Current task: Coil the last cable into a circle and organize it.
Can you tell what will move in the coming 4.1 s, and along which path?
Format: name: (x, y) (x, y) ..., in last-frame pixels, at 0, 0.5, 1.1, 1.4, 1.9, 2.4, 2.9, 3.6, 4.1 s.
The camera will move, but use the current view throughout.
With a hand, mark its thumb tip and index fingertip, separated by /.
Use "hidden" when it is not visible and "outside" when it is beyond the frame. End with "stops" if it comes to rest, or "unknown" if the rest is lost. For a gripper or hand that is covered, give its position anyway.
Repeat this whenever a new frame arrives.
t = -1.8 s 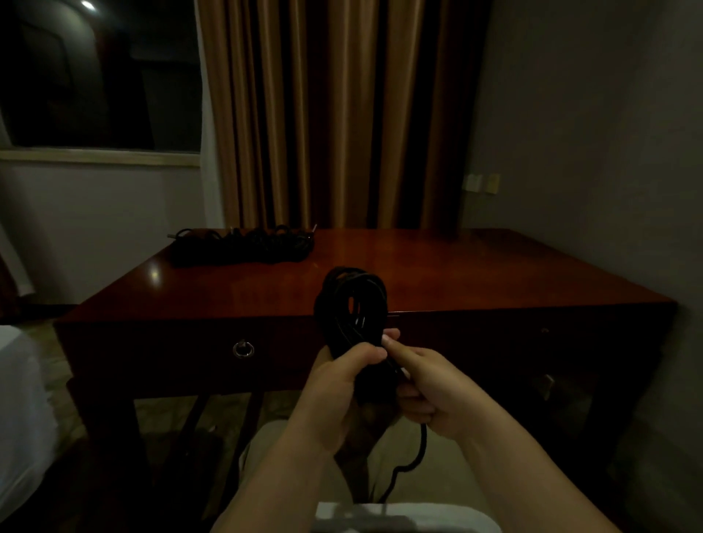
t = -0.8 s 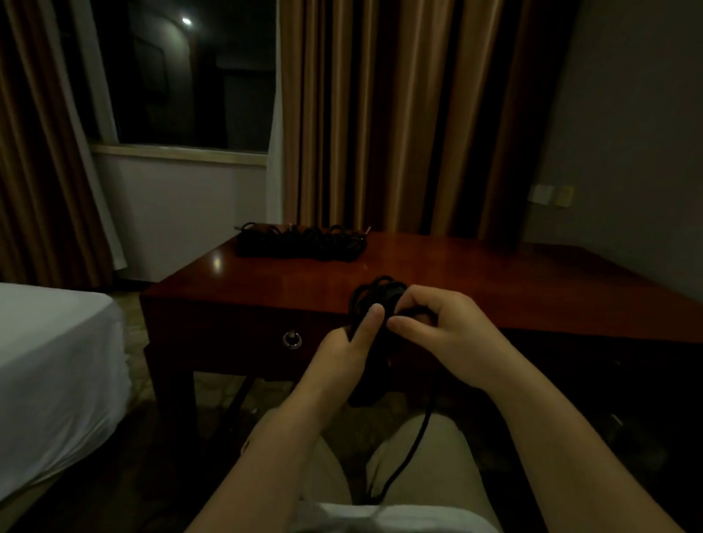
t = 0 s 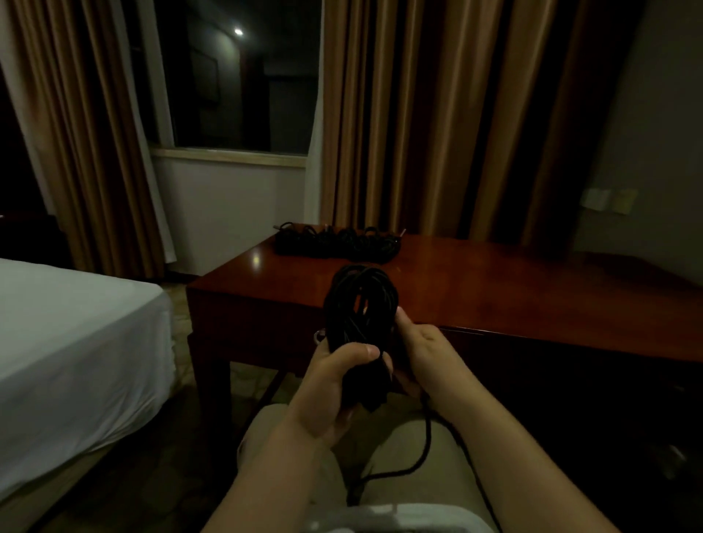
black coiled cable: (362, 332) (310, 314) (396, 351) (410, 366) (407, 367) (307, 283) (389, 351) (368, 327) (289, 272)
left hand: (382, 352)/(398, 327) (339, 314)/(336, 299) (421, 382)/(420, 356) (437, 400)/(429, 359) (444, 390)/(440, 373) (324, 278)/(315, 270) (398, 290)/(420, 351) (381, 329)/(406, 316) (311, 272)/(316, 266)
right hand: (388, 308)/(376, 357) (349, 374)/(338, 418) (372, 292)/(356, 288) (394, 272)/(393, 313) (394, 270)/(395, 309) (351, 369)/(358, 383) (397, 290)/(405, 309) (398, 325)/(384, 348) (395, 358)/(387, 382)

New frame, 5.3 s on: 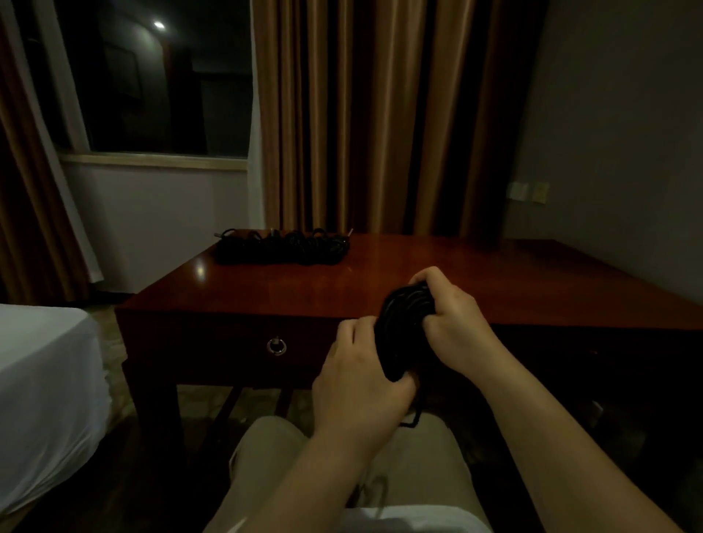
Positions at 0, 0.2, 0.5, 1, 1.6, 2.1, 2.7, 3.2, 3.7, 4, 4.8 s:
black coiled cable: (400, 339) (408, 340) (409, 343) (418, 377) (397, 337) (363, 310) (372, 324) (405, 372) (395, 387) (405, 384) (401, 377)
left hand: (414, 353)/(394, 320) (408, 348)/(396, 324) (400, 356)/(396, 353) (452, 401)/(463, 371) (421, 356)/(424, 335) (381, 302)/(391, 282) (382, 339)/(375, 334) (424, 392)/(431, 377) (418, 401)/(428, 387) (414, 421)/(415, 392) (399, 414)/(394, 396)
right hand: (423, 315)/(403, 290) (437, 321)/(419, 300) (438, 314)/(405, 288) (447, 337)/(409, 320) (452, 311)/(429, 336) (398, 337)/(389, 385) (394, 341)/(392, 349) (409, 284)/(417, 280) (411, 354)/(387, 323) (423, 342)/(410, 331) (418, 346)/(407, 326)

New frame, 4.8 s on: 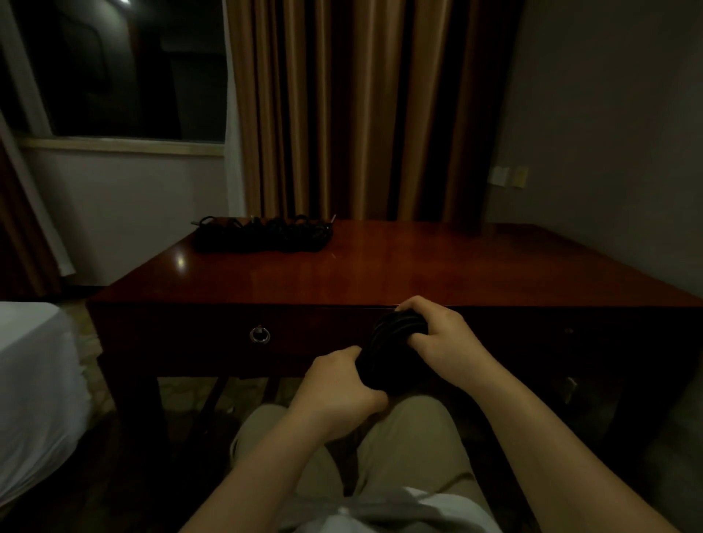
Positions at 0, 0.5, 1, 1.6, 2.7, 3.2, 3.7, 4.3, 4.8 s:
black coiled cable: (384, 360) (386, 403) (305, 307) (384, 397) (309, 330) (331, 344) (309, 372) (319, 387) (310, 368)
left hand: (382, 397)/(377, 379) (356, 408)/(369, 395) (305, 347)/(301, 332) (356, 409)/(367, 393) (310, 361)/(301, 333) (339, 343)/(322, 327) (316, 346)/(322, 342) (318, 362)/(321, 362) (304, 339)/(327, 350)
right hand: (400, 329)/(389, 310) (383, 277)/(414, 307) (368, 342)/(378, 377) (341, 300)/(366, 318) (323, 325)/(312, 345) (326, 322)/(318, 330) (311, 358)/(302, 342) (332, 373)/(334, 377) (342, 362)/(328, 353)

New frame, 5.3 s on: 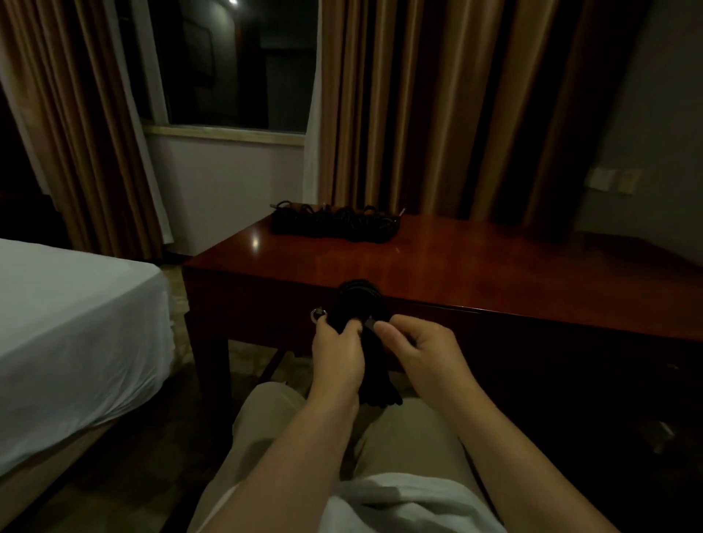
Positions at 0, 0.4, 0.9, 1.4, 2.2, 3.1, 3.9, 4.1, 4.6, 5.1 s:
black coiled cable: (369, 343) (372, 339) (410, 382) (369, 363) (417, 359) (402, 337) (359, 316) (385, 334) (398, 340) (423, 336)
left hand: (355, 313)/(345, 305) (360, 311)/(371, 313) (438, 373)/(430, 350) (383, 378)/(366, 346) (407, 332)/(397, 292) (418, 337)/(425, 323) (369, 326)/(376, 304) (401, 345)/(410, 323) (398, 378)/(393, 359) (415, 382)/(418, 329)
right hand: (375, 320)/(377, 351) (406, 311)/(391, 324) (424, 320)/(414, 329) (508, 291)/(487, 292) (426, 314)/(413, 302) (409, 298)/(399, 290) (432, 291)/(414, 301) (385, 307)/(390, 235) (403, 301)/(399, 278) (426, 290)/(422, 300)

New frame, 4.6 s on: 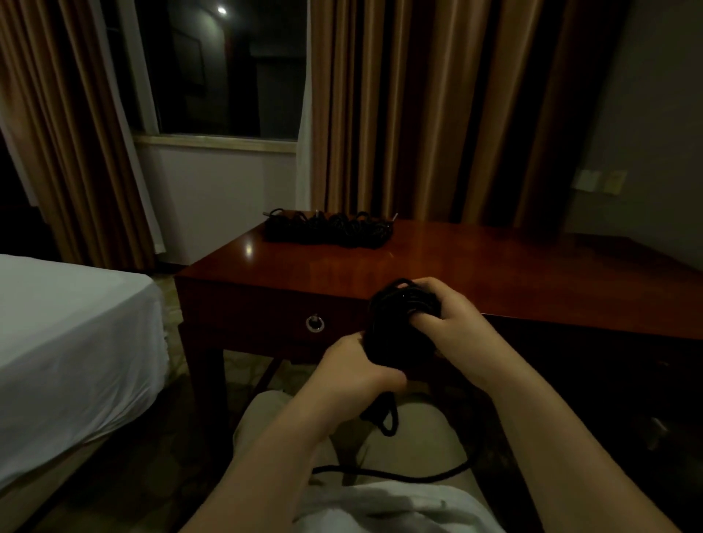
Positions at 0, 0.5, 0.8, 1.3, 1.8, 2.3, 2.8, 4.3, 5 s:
black coiled cable: (393, 346) (418, 342) (368, 316) (406, 379) (375, 271) (454, 374) (436, 319) (461, 359) (438, 351)
left hand: (395, 384)/(389, 365) (411, 388)/(412, 335) (365, 339)/(347, 284) (385, 395)/(394, 372) (370, 303)/(368, 245) (426, 410)/(448, 360) (432, 352)/(440, 306) (485, 389)/(470, 327) (450, 336)/(455, 321)
right hand: (397, 307)/(393, 285) (420, 296)/(416, 306) (389, 339)/(396, 370) (372, 322)/(404, 332) (389, 327)/(400, 370) (417, 280)/(441, 311) (448, 327)/(444, 352) (505, 342)/(495, 338) (459, 351)/(446, 323)

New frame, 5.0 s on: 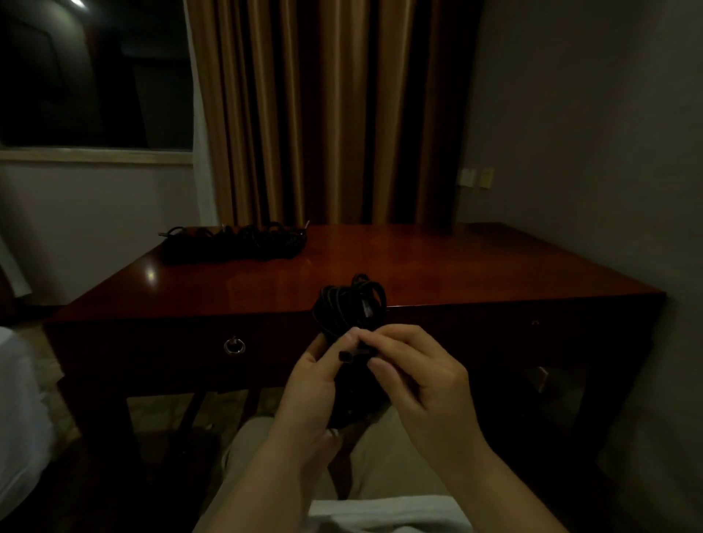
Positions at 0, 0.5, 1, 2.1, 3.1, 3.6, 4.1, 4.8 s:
black coiled cable: (354, 352) (339, 343) (350, 349) (361, 376) (432, 389) (407, 374) (394, 377) (319, 301)
left hand: (362, 336)/(367, 319) (345, 342)/(346, 310) (360, 353)/(356, 309) (371, 379)/(374, 333) (268, 277)/(289, 283) (392, 354)/(401, 339) (370, 334)/(385, 340) (301, 266)/(302, 294)
right hand: (370, 349)/(357, 324) (380, 321)/(372, 358) (377, 315)/(378, 361) (383, 343)/(401, 378) (409, 377)/(409, 370) (395, 370)/(385, 359) (385, 387)/(366, 359) (305, 311)/(324, 260)

